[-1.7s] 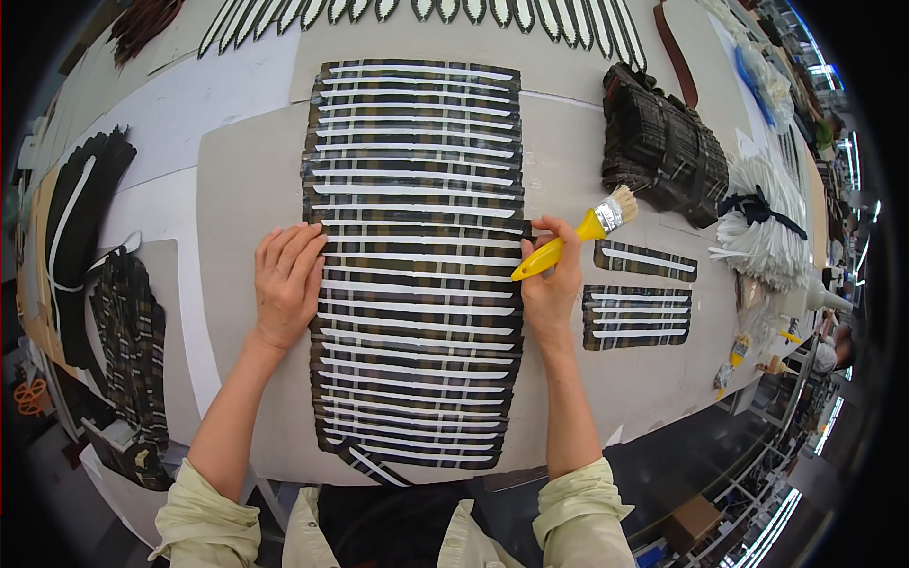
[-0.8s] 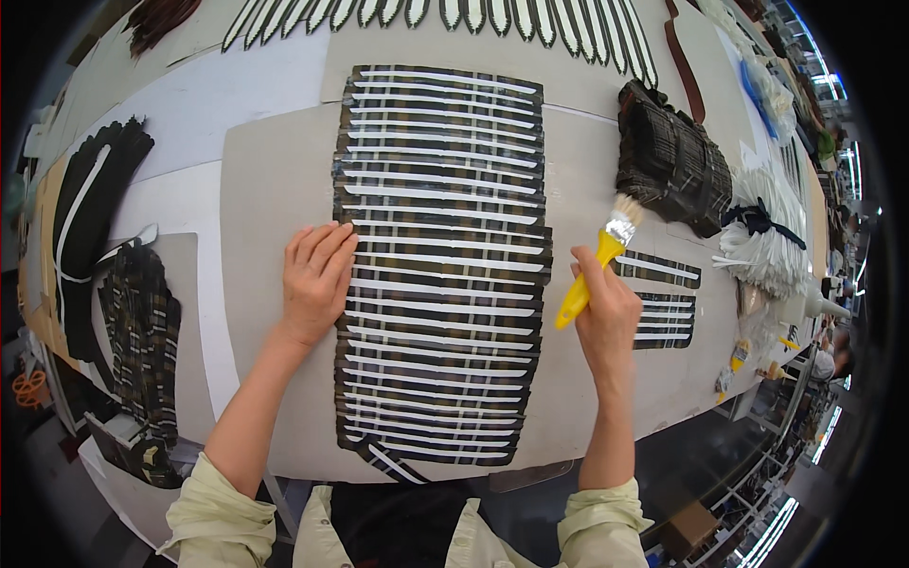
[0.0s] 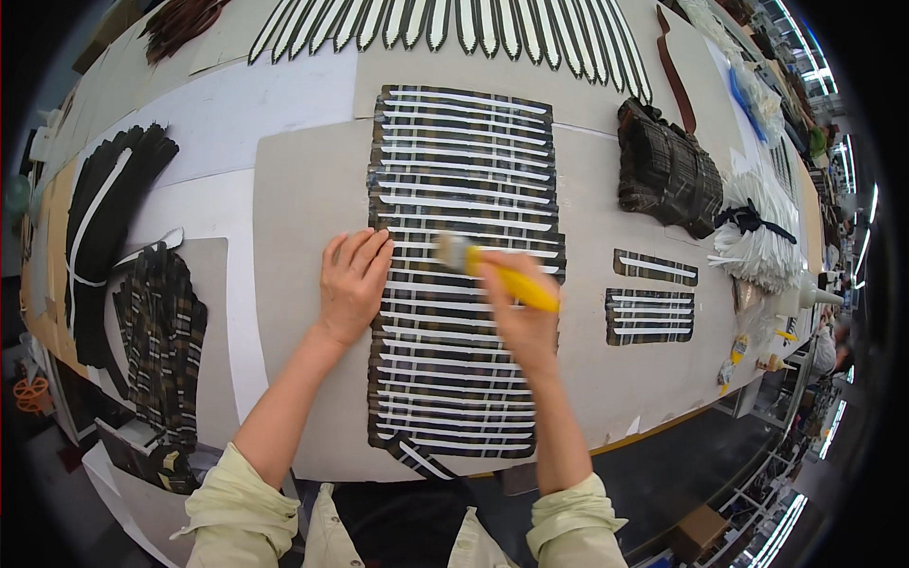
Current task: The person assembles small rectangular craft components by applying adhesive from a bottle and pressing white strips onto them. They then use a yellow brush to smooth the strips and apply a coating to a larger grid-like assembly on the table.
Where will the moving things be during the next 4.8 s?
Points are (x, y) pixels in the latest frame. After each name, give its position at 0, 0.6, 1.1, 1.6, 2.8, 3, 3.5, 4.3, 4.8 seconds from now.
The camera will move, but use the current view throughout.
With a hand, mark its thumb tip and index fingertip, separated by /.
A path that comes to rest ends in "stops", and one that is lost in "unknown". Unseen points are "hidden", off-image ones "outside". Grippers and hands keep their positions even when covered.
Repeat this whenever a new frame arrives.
yellow-handled paintbrush: (494, 273) (507, 280) (494, 293) (486, 296) (552, 265) (427, 239) (453, 254) (443, 268) (440, 273)
left hand: (382, 262)/(388, 243) (378, 263)/(385, 245) (383, 261)/(382, 246) (376, 289)/(381, 265) (377, 294)/(382, 267) (381, 294)/(385, 267) (384, 297)/(388, 268) (385, 297)/(387, 283) (386, 294)/(384, 284)
right hand: (481, 273)/(485, 257) (500, 280)/(503, 272) (485, 292)/(486, 280) (470, 294)/(475, 280) (542, 257)/(539, 254) (417, 240)/(416, 235) (444, 246)/(443, 247) (431, 266)/(431, 258) (433, 270)/(432, 266)

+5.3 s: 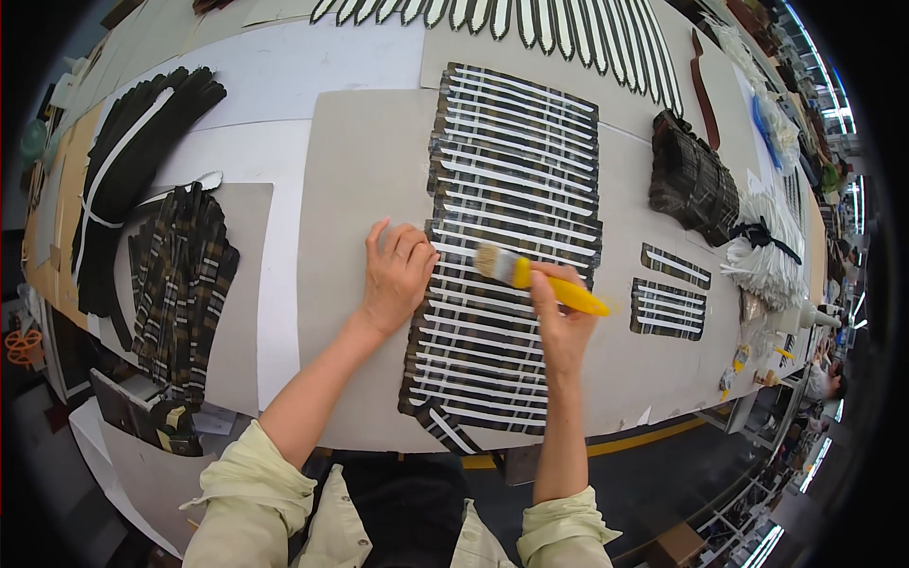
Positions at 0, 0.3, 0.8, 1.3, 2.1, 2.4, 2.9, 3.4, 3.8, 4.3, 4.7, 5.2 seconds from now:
yellow-handled paintbrush: (540, 280) (506, 276) (485, 259) (487, 287) (629, 304) (634, 310) (755, 404) (778, 368) (774, 362) (775, 370) stops
left hand: (431, 255)/(429, 252) (425, 259)/(424, 248) (429, 291)/(433, 276) (426, 289)/(434, 273) (421, 283)/(427, 271) (417, 280)/(422, 263) (368, 272)/(373, 267) (373, 284)/(373, 266) (377, 289)/(351, 269) (327, 315)/(310, 300) (352, 350)/(341, 333) (361, 359)/(338, 350)
right hand: (533, 276)/(531, 270) (496, 272)/(496, 267) (477, 250)/(477, 247) (477, 281)/(477, 277) (619, 289)/(617, 287) (632, 300)/(629, 296) (755, 411)/(757, 407) (781, 363)/(780, 361) (776, 356)/(775, 355) (777, 366)/(775, 364) (782, 369)/(780, 369) (776, 368)/(770, 367)

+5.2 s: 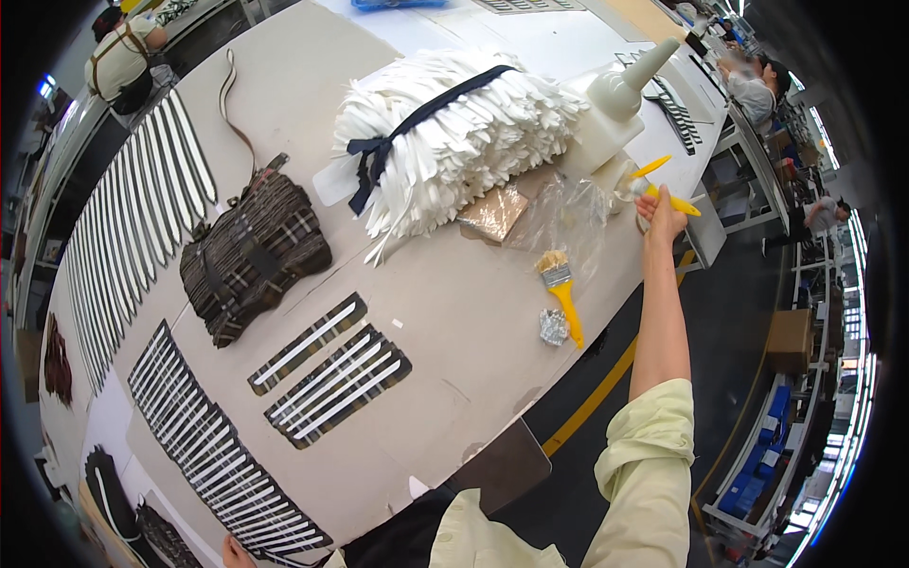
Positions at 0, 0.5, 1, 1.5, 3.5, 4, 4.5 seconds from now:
yellow-handled paintbrush: (663, 196) (538, 377) (251, 515) (237, 494) (272, 521) (227, 505) (220, 490)
left hand: (236, 538)/(231, 538) (231, 543)/(228, 539) (228, 518)/(211, 506) (236, 511)/(216, 496) (234, 511)/(215, 496) (238, 510)/(216, 497) (238, 511)/(222, 500)
right hand: (662, 191)/(655, 197) (562, 378)/(545, 388) (249, 515)/(253, 510) (231, 494)/(236, 491) (270, 521)/(271, 519) (223, 506)/(227, 504) (213, 487)/(218, 486)

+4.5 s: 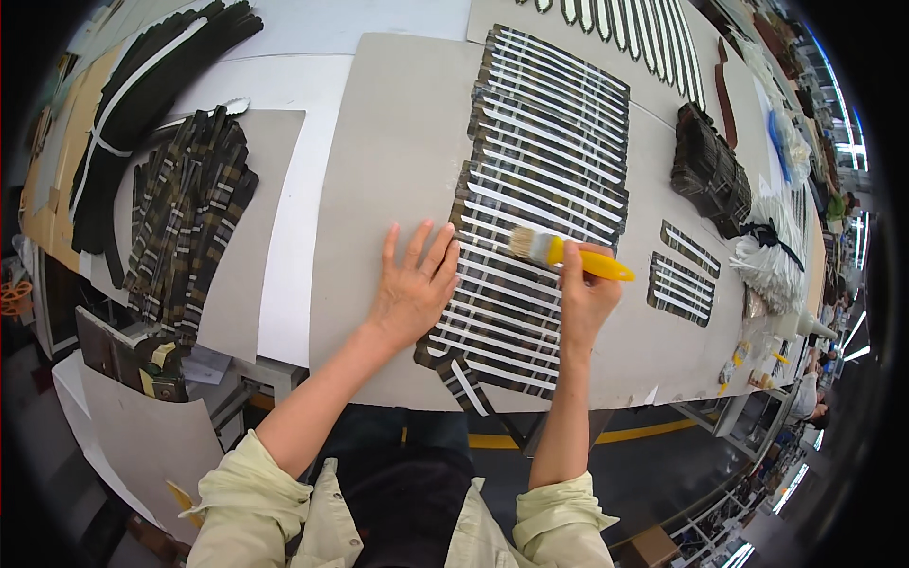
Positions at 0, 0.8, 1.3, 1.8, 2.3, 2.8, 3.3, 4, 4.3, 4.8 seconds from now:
yellow-handled paintbrush: (570, 254) (528, 264) (538, 303) (539, 309) (506, 268) (541, 261) (610, 441) (511, 418) (524, 450) (578, 444)
plaid fabric strip with white stripe: (472, 396) (472, 396) (472, 396) (472, 396) (472, 396) (472, 396) (472, 396) (453, 392) (466, 418) (483, 425)
left hand: (452, 276)/(453, 245) (451, 280)/(454, 248) (451, 277)/(452, 243) (432, 304)/(440, 293) (438, 300)/(445, 290) (435, 290)/(447, 274) (431, 350)/(436, 340) (457, 424)/(446, 409) (463, 438)/(464, 433) (428, 394)/(441, 375)
right hand: (568, 242)/(566, 248) (522, 260)/(522, 259) (532, 296)/(534, 295) (533, 301)/(536, 298) (499, 260)/(501, 260) (541, 250)/(539, 253) (589, 435)/(598, 424) (471, 420)/(491, 414) (478, 456)/(499, 453) (538, 451)/(556, 447)

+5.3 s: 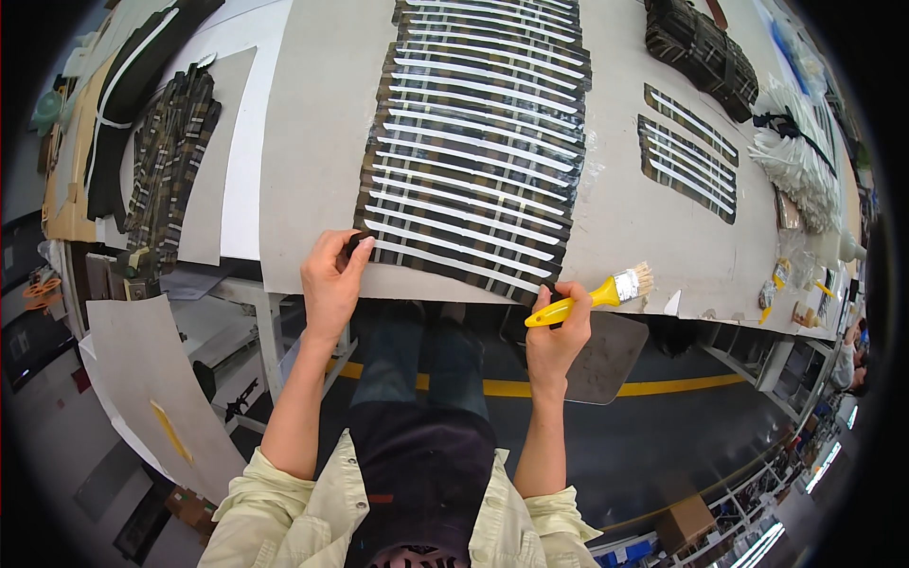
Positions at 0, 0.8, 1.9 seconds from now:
yellow-handled paintbrush: (591, 298) (622, 321) (584, 335)
right hand: (541, 290)/(560, 286) (585, 311)/(596, 299) (580, 336)/(583, 325)

